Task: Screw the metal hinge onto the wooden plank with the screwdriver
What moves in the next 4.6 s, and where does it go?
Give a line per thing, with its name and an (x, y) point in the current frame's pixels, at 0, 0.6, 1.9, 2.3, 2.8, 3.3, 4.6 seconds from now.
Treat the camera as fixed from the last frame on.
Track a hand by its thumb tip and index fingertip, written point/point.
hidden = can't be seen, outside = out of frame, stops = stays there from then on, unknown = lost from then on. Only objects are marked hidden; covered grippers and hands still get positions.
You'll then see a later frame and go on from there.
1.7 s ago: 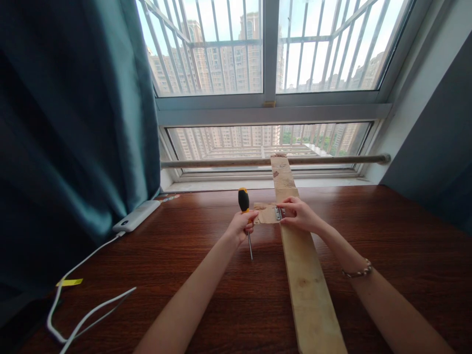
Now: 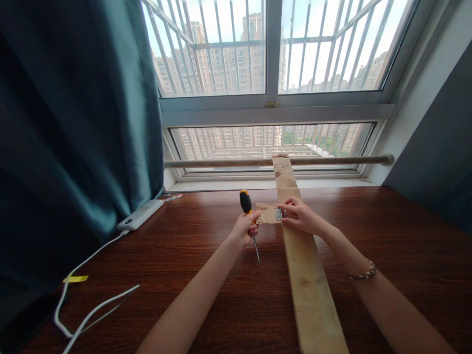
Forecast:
metal screw: hidden (345, 252) (343, 247) (293, 208) (279, 208) (280, 211) (275, 207)
right hand: (283, 220)/(276, 206) (315, 204)/(313, 197) (335, 233)/(335, 236) (296, 206)/(294, 202) (283, 206)/(278, 205) (284, 210)/(280, 210) (275, 212)/(275, 206)

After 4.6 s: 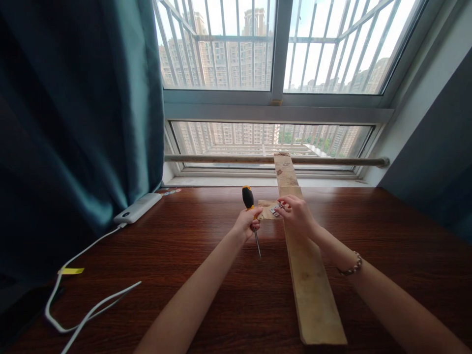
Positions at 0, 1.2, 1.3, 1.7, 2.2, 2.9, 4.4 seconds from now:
black and yellow screwdriver: (251, 211) (250, 212) (250, 212) (250, 211) (251, 212) (243, 204) (268, 183)
left hand: (263, 208)/(260, 210) (263, 209)/(260, 212) (263, 209)/(260, 212) (264, 209)/(260, 211) (264, 210)/(260, 211) (252, 194)/(252, 201) (270, 175)/(271, 181)
right hand: (277, 208)/(277, 202) (284, 219)/(283, 192) (282, 221)/(284, 191) (280, 221)/(286, 186) (280, 223)/(281, 191) (280, 222)/(281, 191) (280, 222)/(281, 197)

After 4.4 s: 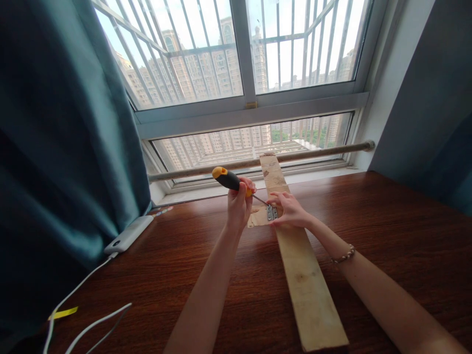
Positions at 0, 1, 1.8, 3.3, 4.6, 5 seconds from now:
black and yellow screwdriver: (244, 190) (249, 189) (256, 183) (251, 183) (240, 214) (240, 215)
left hand: (243, 183)/(248, 187) (259, 185)/(257, 182) (257, 182)/(255, 177) (253, 182)/(250, 174) (255, 216)/(248, 215) (255, 217)/(247, 216)
right hand: (271, 225)/(269, 199) (271, 225)/(269, 200) (271, 226)/(268, 201) (271, 225)/(269, 201) (272, 221)/(270, 191) (276, 216)/(273, 187)

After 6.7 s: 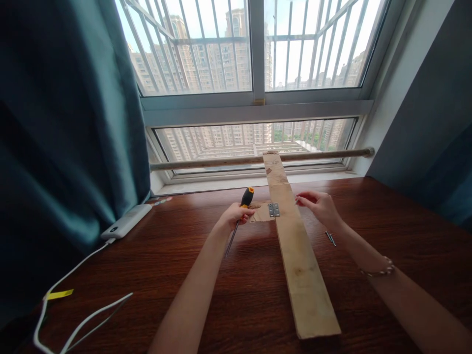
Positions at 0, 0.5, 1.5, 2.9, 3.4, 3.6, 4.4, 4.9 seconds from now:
black and yellow screwdriver: (243, 207) (243, 209) (242, 208) (229, 190) (256, 181) (258, 181) (268, 178) (268, 174)
metal screw: (296, 201) (277, 203) (275, 204) hidden hidden hidden hidden hidden
left hand: (257, 213)/(250, 211) (257, 213)/(249, 211) (257, 212)/(249, 210) (237, 179)/(237, 185) (261, 169)/(257, 176) (264, 169)/(260, 174) (281, 176)/(273, 173) (278, 173)/(271, 167)
right hand: (305, 200)/(301, 199) (279, 200)/(276, 200) (273, 205)/(276, 197) (271, 222)/(270, 198) stops

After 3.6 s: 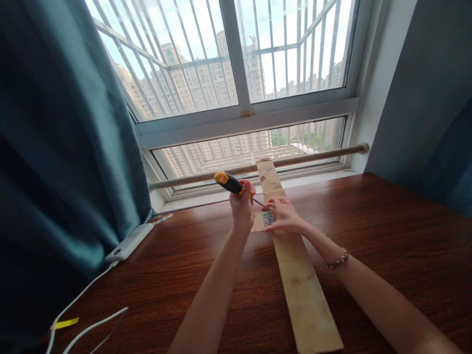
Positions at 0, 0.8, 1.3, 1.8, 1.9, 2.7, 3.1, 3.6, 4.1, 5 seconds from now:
black and yellow screwdriver: (245, 193) (256, 189) (254, 185) (251, 186) (251, 187) (257, 183) (250, 183) (224, 209) (238, 231) (238, 230)
left hand: (249, 181)/(247, 186) (268, 185)/(261, 183) (264, 183)/(257, 178) (258, 181)/(253, 178) (258, 180)/(252, 178) (265, 184)/(258, 178) (251, 180)/(247, 176) (232, 201)/(228, 202) (250, 225)/(245, 225) (250, 224)/(244, 225)
right hand: (266, 231)/(264, 207) (267, 232)/(265, 208) (267, 231)/(265, 208) (267, 231)/(264, 208) (267, 231)/(264, 208) (267, 231)/(265, 208) (266, 232)/(264, 208) (267, 231)/(264, 209) (266, 231)/(264, 207) (330, 240)/(330, 241)

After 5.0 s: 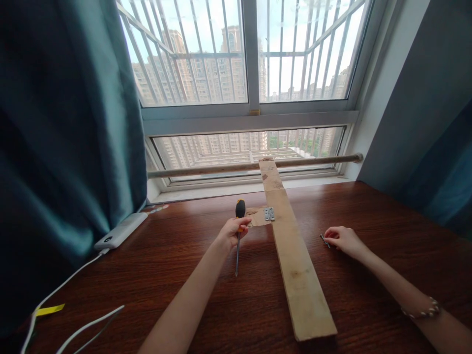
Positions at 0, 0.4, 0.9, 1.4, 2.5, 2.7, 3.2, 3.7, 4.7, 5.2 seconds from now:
black and yellow screwdriver: (240, 224) (239, 224) (239, 223) (240, 224) (240, 224) (239, 223) (238, 223) (223, 186) (250, 192) (249, 192)
metal screw: (326, 240) (328, 239) (305, 214) (270, 215) hidden hidden hidden hidden hidden hidden
left hand: (251, 219)/(245, 220) (251, 220)/(246, 220) (251, 219)/(246, 220) (252, 220)/(247, 221) (252, 220)/(247, 220) (252, 220)/(247, 219) (251, 218)/(247, 219) (219, 173)/(228, 182) (256, 182)/(255, 186) (260, 186)/(256, 183)
right hand: (326, 238)/(325, 239) (330, 240)/(328, 241) (306, 216)/(304, 213) (271, 216)/(266, 215) (268, 227)/(269, 194) (269, 226)/(267, 193) (269, 226)/(265, 205) stops

